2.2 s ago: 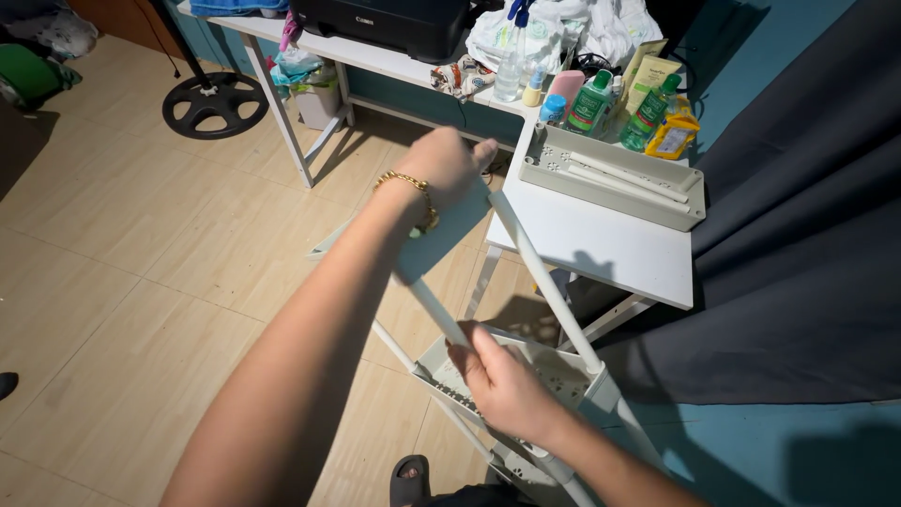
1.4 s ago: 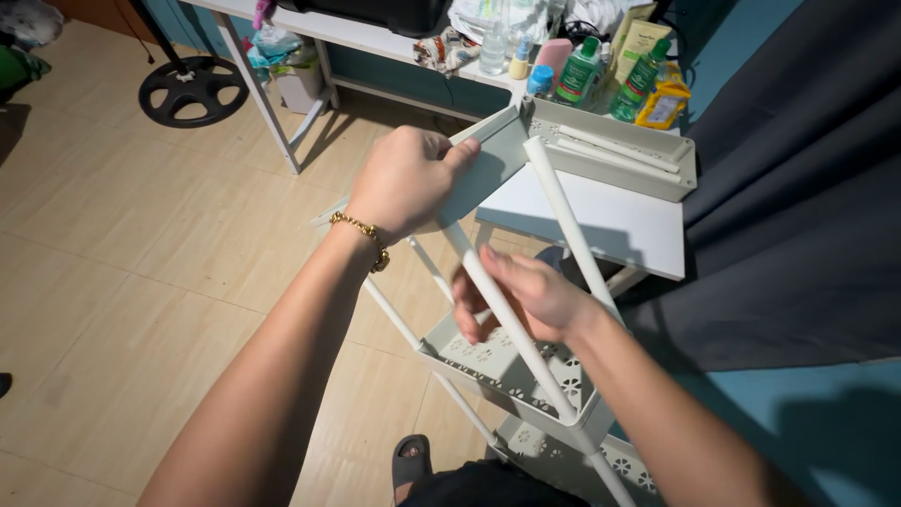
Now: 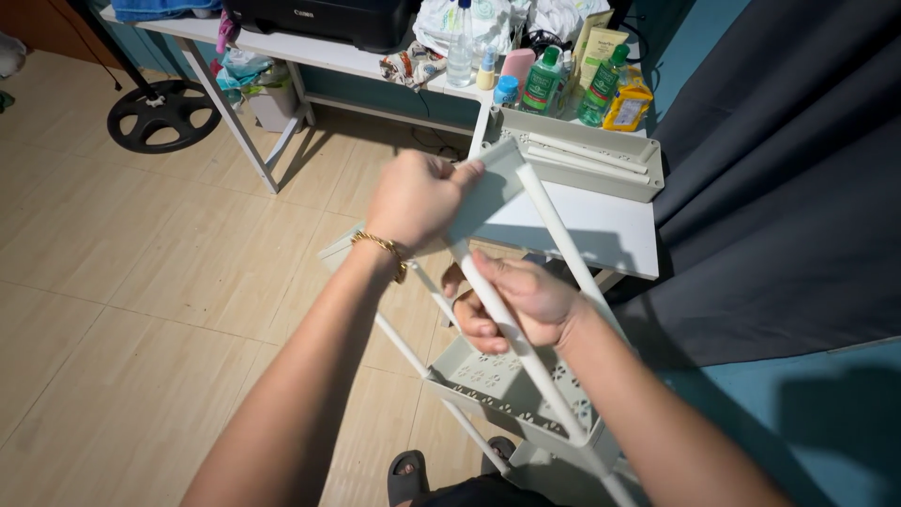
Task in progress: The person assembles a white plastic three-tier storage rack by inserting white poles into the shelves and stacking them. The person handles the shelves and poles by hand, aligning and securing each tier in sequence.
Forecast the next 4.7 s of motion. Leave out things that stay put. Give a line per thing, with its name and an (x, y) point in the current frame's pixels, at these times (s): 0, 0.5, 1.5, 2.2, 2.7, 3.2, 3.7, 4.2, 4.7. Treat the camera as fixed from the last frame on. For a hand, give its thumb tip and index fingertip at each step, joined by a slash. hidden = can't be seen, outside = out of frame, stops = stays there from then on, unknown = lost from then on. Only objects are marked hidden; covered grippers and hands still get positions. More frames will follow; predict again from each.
white perforated plastic shelf tray: (448, 208) (426, 177) (550, 79) (574, 128) (565, 133) (587, 139) (611, 99) stops
white plastic tiered rack with poles: (518, 383) (536, 386) (548, 368) (547, 345) (571, 316) (583, 325) (544, 315) (517, 304) (486, 259)
left hand: (478, 165)/(452, 197) (458, 130)/(430, 156) (577, 89)/(530, 54) (637, 174)/(629, 155) (627, 183)/(625, 165) (654, 203)/(648, 179) (452, 254)/(426, 222) (373, 245)/(381, 279) (316, 84)/(312, 133)
right hand: (485, 252)/(465, 294) (462, 281)/(469, 306) (569, 323)/(559, 345) (602, 327)/(592, 352) (612, 296)/(626, 329) (613, 313)/(622, 337) (609, 289)/(619, 322) (628, 225)/(638, 266) (647, 146)/(633, 155)

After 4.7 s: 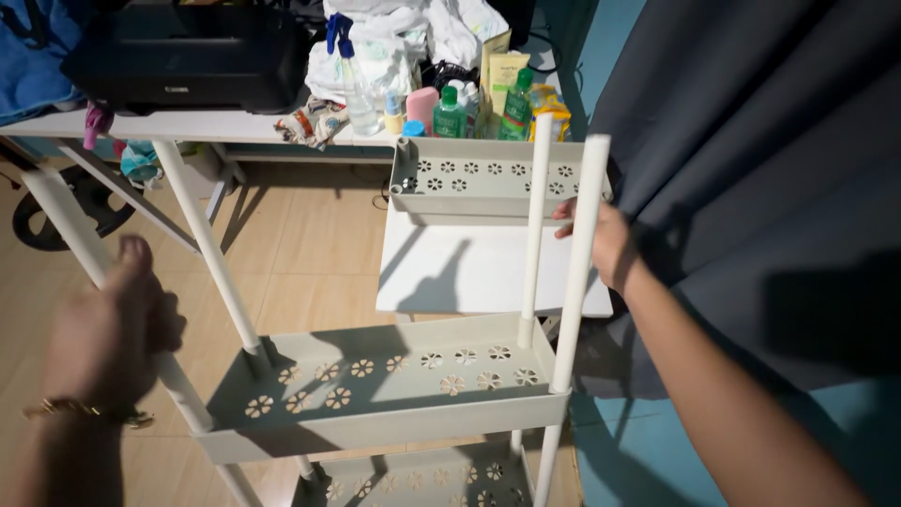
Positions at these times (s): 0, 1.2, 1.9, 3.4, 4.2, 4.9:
white plastic tiered rack with poles: (394, 387) (417, 318) (398, 329) (425, 460) (391, 434) (343, 419)
left hand: (136, 236)/(136, 299) (235, 110)/(206, 164) (194, 149)/(176, 204) (443, 296)/(409, 303) (283, 381)/(313, 368) (233, 366)/(279, 360)
right hand: (571, 203)/(559, 212) (577, 229)/(568, 225) (587, 249)/(559, 250) (323, 417)/(348, 381) (356, 405)/(372, 390) (369, 415)/(407, 444)

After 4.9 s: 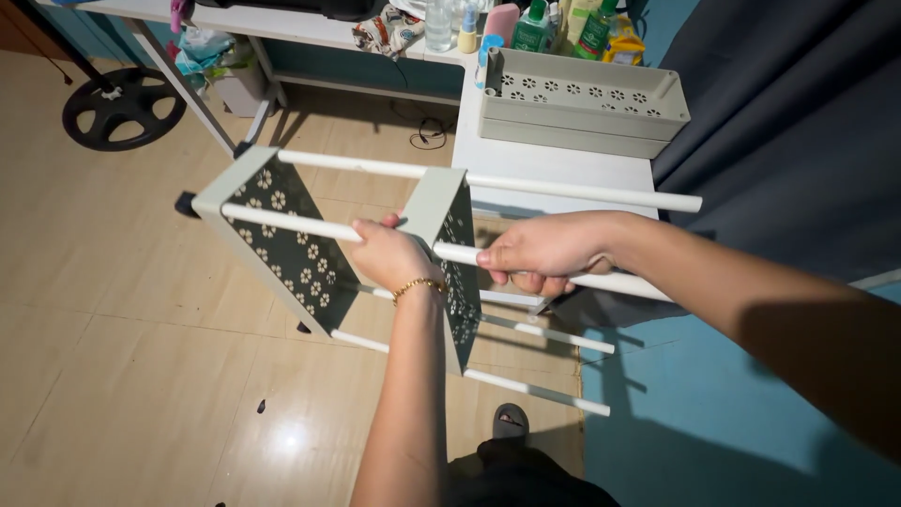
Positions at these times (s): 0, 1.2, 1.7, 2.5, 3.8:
white plastic tiered rack with poles: (450, 268) (439, 245) (445, 240) (443, 243) (454, 243)
left hand: (355, 221)/(392, 222) (332, 219)/(375, 224) (337, 213)/(378, 217) (340, 208)/(378, 213) (345, 199)/(384, 224)
right hand: (482, 259)/(508, 286) (478, 268)/(502, 286) (496, 282)/(520, 296) (511, 285)/(521, 325) (511, 299)/(541, 296)

